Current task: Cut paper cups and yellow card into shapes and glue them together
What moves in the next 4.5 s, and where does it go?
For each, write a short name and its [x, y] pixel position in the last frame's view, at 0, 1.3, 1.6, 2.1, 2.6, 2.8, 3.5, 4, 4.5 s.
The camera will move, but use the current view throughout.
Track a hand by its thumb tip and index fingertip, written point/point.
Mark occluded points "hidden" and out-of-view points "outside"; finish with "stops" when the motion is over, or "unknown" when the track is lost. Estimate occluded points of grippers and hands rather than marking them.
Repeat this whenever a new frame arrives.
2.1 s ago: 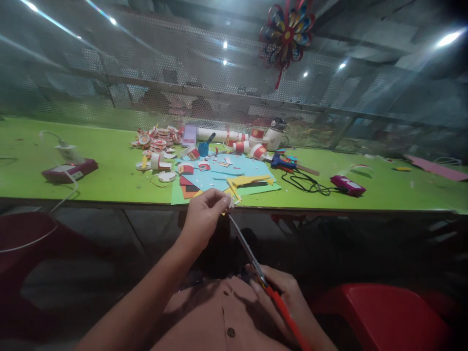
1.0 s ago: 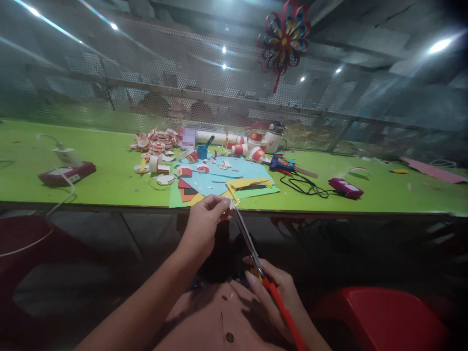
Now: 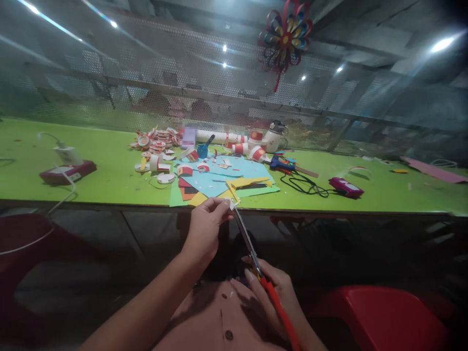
right hand: [249, 273]/[242, 265] [252, 280]/[242, 266] [251, 279]/[242, 264] [250, 280]/[241, 262] [252, 289]/[242, 271] [254, 291]/[244, 272] [247, 277]/[238, 262] stops

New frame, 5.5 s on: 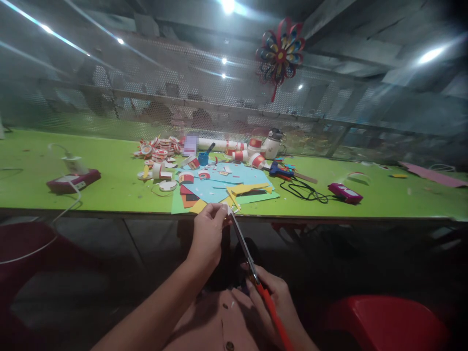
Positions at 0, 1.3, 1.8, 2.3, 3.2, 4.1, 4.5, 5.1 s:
scissors with red and yellow handles: [255, 276] hidden hidden hidden [258, 271] [262, 274] [264, 277] [266, 277]
small white paper cup piece: [228, 211] [234, 198] [234, 197] [236, 198] [235, 201] [233, 205] [234, 207] [234, 210]
left hand: [230, 205]/[229, 210] [237, 194]/[234, 201] [237, 192]/[235, 200] [239, 195]/[237, 200] [237, 196]/[233, 205] [236, 201]/[232, 209] [237, 203]/[231, 211] [235, 205]/[231, 214]

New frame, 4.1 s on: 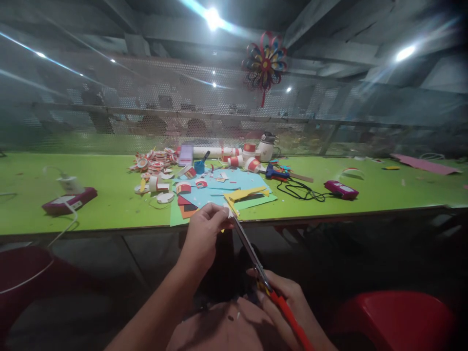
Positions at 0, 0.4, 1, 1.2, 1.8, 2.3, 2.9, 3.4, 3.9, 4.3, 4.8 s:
scissors with red and yellow handles: [265, 281] [267, 283] [269, 284] [270, 285] [270, 285] [264, 279] [269, 228] [270, 227] [270, 230] stops
small white paper cup piece: [230, 213] [231, 215] [231, 218] [231, 218] [229, 215] [227, 215] [245, 229] [247, 233] stops
left hand: [232, 209]/[229, 217] [233, 211]/[228, 218] [232, 213]/[229, 221] [233, 215]/[229, 222] [230, 211]/[227, 218] [227, 210]/[226, 217] [248, 226]/[246, 233] [249, 228]/[246, 236] [248, 228]/[247, 238] [250, 230]/[248, 239] [252, 232]/[248, 242]
right hand: [260, 291]/[247, 277] [260, 290]/[249, 278] [265, 293]/[253, 281] [267, 295]/[254, 284] [267, 297]/[251, 282] [259, 288]/[249, 274] [251, 239]/[251, 219] [252, 238]/[251, 220] [253, 240]/[251, 223] [252, 240]/[250, 224] [248, 240]/[251, 225]

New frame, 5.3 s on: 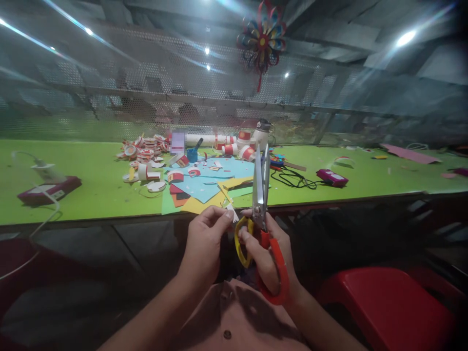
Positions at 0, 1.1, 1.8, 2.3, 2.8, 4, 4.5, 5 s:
scissors with red and yellow handles: [261, 220] [265, 223] [269, 233] [265, 243] [248, 256] stops
small white paper cup piece: [233, 214] [236, 213] [233, 215] [230, 212] [229, 206] stops
left hand: [236, 212]/[233, 220] [241, 215]/[236, 224] [235, 213]/[232, 220] [230, 208]/[229, 215] [230, 204]/[227, 214] stops
right hand: [241, 231]/[242, 215] [241, 229]/[246, 215] [249, 244]/[249, 227] [249, 251]/[246, 232] [247, 278]/[233, 255] [236, 269]/[233, 252] [235, 267]/[232, 250] [236, 263]/[232, 252]

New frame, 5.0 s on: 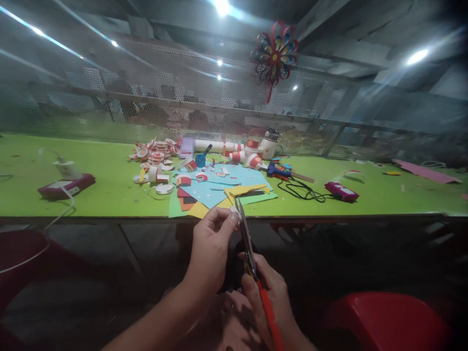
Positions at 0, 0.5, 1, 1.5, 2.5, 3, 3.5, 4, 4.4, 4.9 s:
scissors with red and yellow handles: [254, 271] [254, 270] [254, 267] [253, 265] [252, 267] [252, 266] [252, 267] [257, 247] [266, 227] [264, 230]
small white paper cup piece: [236, 214] [236, 214] [237, 216] [237, 217] [235, 216] [235, 217] [234, 217] [236, 217] [241, 225] [242, 231]
left hand: [242, 213]/[237, 222] [241, 214]/[239, 223] [240, 215]/[237, 225] [239, 218]/[234, 227] [239, 218]/[236, 227] [239, 218]/[237, 226] [239, 217]/[236, 226] [237, 219]/[236, 224] [243, 224]/[240, 233] [245, 230]/[241, 241]
right hand: [241, 274]/[237, 262] [242, 275]/[237, 263] [252, 274]/[235, 263] [250, 275]/[235, 263] [246, 273]/[235, 264] [245, 271]/[234, 263] [246, 270]/[235, 264] [250, 253]/[241, 249] [246, 237]/[247, 221] [242, 239]/[245, 222]

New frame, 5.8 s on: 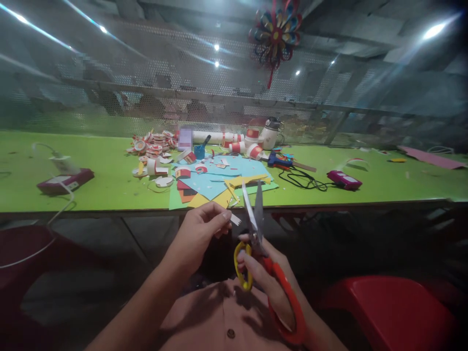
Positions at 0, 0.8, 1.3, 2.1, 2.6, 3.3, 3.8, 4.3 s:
scissors with red and yellow handles: [258, 246] [254, 258] [254, 259] [253, 260] [253, 260] [253, 260] stops
right hand: [245, 255]/[240, 242] [245, 272]/[239, 251] [245, 271]/[239, 252] [244, 272]/[238, 254] [245, 275]/[238, 254] stops

